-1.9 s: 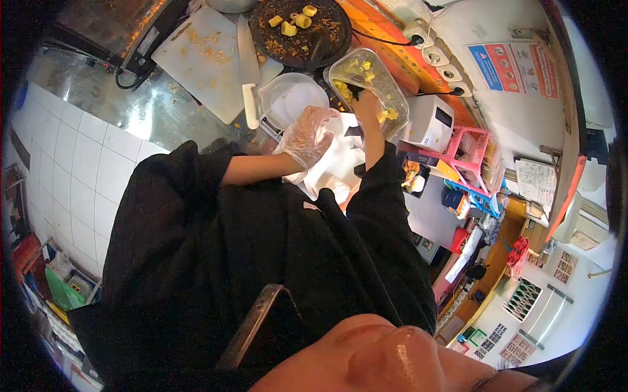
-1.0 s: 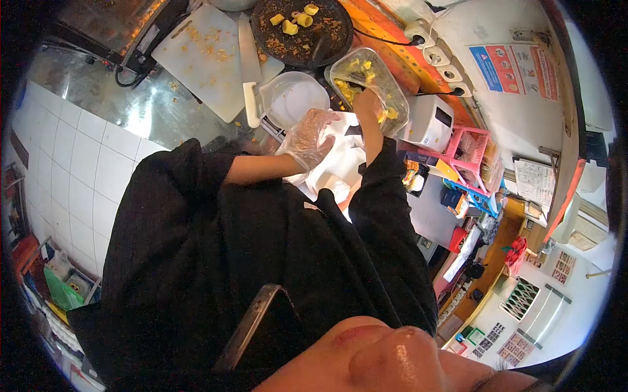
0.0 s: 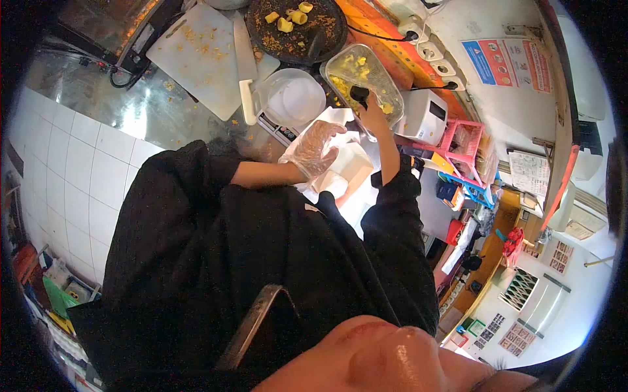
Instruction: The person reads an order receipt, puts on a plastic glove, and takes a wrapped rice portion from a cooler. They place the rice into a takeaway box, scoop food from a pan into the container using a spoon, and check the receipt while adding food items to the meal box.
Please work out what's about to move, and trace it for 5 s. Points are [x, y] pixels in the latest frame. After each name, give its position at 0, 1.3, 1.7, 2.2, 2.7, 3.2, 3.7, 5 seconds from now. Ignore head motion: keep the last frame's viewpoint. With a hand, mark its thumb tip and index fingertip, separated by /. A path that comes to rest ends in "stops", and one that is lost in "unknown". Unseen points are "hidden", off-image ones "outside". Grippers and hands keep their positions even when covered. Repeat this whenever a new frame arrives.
black scoop spoon: [359, 95] [377, 109] [374, 111] [370, 108] [364, 106] [360, 101] [360, 92] [352, 86]
left hand: [334, 149]/[342, 130] [332, 159]/[344, 144] [333, 159]/[344, 143] [355, 148]/[359, 136] [352, 118]/[352, 120] [353, 114]/[354, 115] [332, 98]/[336, 97] [343, 97]/[349, 93]
right hand: [359, 105]/[374, 91] [375, 125]/[388, 111] [374, 119]/[380, 113] [371, 118]/[379, 107] [366, 116]/[372, 106] [366, 108]/[362, 107] [359, 96]/[359, 97] [354, 89]/[354, 96]

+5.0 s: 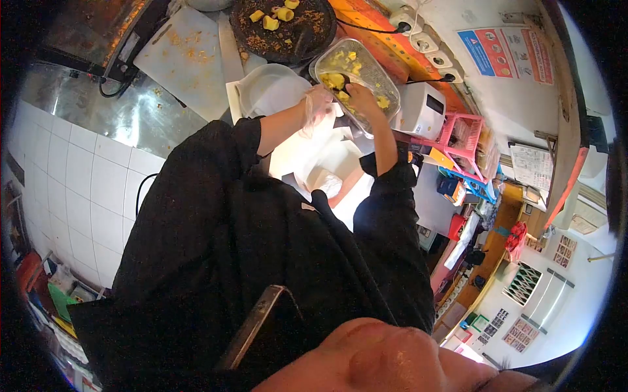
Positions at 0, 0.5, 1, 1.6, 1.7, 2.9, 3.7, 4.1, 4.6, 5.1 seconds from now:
white cardboard takeaway box: [325, 164] [325, 164] [325, 164] [327, 164] [327, 167] [326, 158] [325, 155] [324, 157] [288, 178] [288, 178]
paper-wrapped rice portion: [329, 184] [329, 184] [329, 184] [329, 184] [329, 184] [337, 178] [338, 172] [342, 177] hidden hidden
black scoop spoon: [342, 82] [329, 80] [341, 87] [363, 109] [368, 141] [350, 193] [360, 188] [357, 114] hidden hidden
scoop of yellow scrambled egg: [335, 80] [335, 82] [335, 83] [360, 100] [365, 130] [349, 183] [326, 191] [326, 191] hidden hidden
left hand: [333, 94]/[339, 90] [329, 86]/[333, 85] [325, 87]/[331, 84] [330, 115]/[334, 110] [331, 154]/[335, 153] [320, 198]/[322, 193] [328, 158]/[329, 158] [339, 171]/[348, 165] [273, 113]/[283, 104] [99, 80]/[100, 72]
right hand: [344, 85]/[345, 92] [336, 89]/[341, 80] [352, 89]/[344, 91] [374, 115]/[374, 137] [380, 145]/[377, 169] [357, 202]/[346, 197] [363, 202]/[364, 190] [362, 126]/[371, 113] [268, 49]/[283, 50] unknown

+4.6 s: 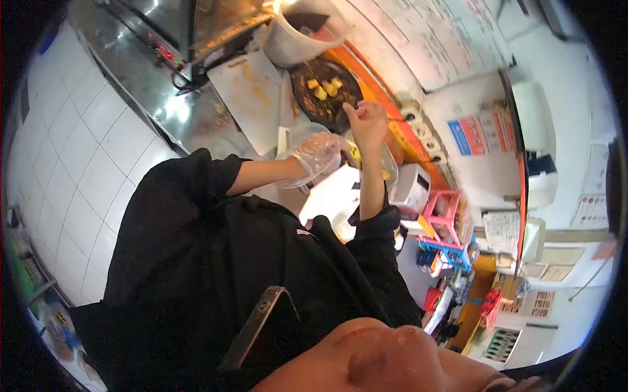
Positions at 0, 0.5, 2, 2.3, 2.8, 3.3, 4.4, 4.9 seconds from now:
left hand: [336, 150]/[344, 147] [207, 61]/[210, 56] [223, 70]/[228, 69] [226, 73]/[231, 73] [227, 77]/[232, 77] [239, 95]/[245, 96] [265, 89]/[267, 92] [254, 87]/[260, 86]

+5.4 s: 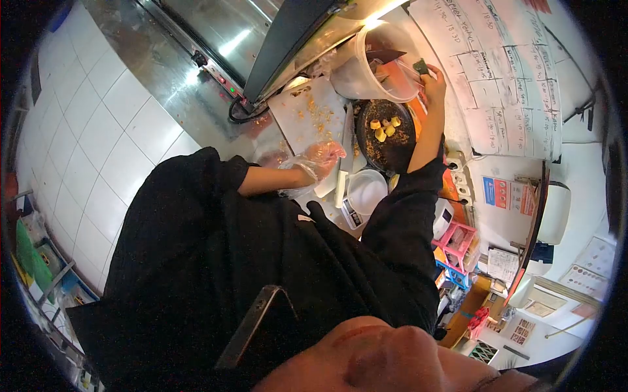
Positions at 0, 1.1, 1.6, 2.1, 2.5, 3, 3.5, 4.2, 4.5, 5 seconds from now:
white cardboard takeaway box: [381, 246] [381, 246] [381, 246] [372, 239] [372, 237] [371, 239] [376, 246] stops
small dark green sauce sachet: [421, 67] [391, 262] [369, 259] stops
left hand: [335, 155]/[342, 154] [355, 238]/[358, 238] [379, 263]/[382, 263] [345, 264]/[343, 260] [350, 266]/[349, 262] [349, 268]/[347, 264] [375, 258]/[369, 261] [373, 229]/[370, 232] [342, 175]/[340, 186] [301, 132]/[300, 147]
right hand: [422, 74]/[424, 68] [399, 268]/[396, 260] [370, 263]/[376, 261] [381, 253]/[387, 248] [373, 256]/[386, 248] [393, 262]/[401, 258] [351, 278]/[345, 283] [334, 281]/[332, 275] [374, 218]/[392, 183] unknown

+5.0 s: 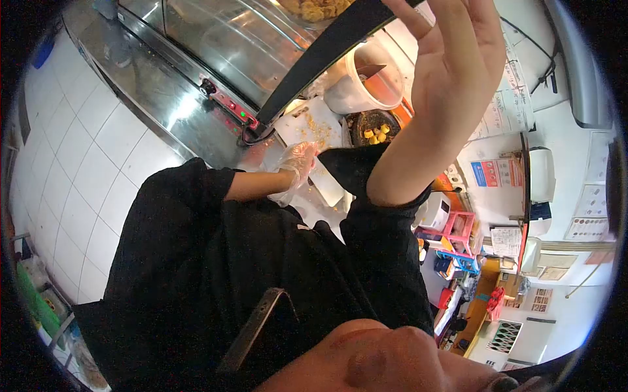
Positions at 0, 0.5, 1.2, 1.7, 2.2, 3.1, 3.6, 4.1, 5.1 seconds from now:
printed order receipt: hidden [403, 73] [447, 297] [450, 315] [450, 311] [445, 313] [441, 318] [440, 323] [458, 279]
left hand: [316, 143]/[316, 156] [324, 170]/[325, 177] [373, 283]/[371, 287] [380, 298]/[377, 303] [380, 296]/[378, 300] [379, 299]/[376, 303] [378, 303]/[376, 306] [377, 305]/[375, 307] [377, 272]/[375, 271]
right hand: outside [431, 63]/[512, 47] [434, 315]/[470, 299] [435, 331]/[463, 320] [435, 327]/[463, 318] [433, 326]/[457, 315] [432, 331]/[455, 320] [431, 334]/[454, 324] [452, 291]/[469, 281]

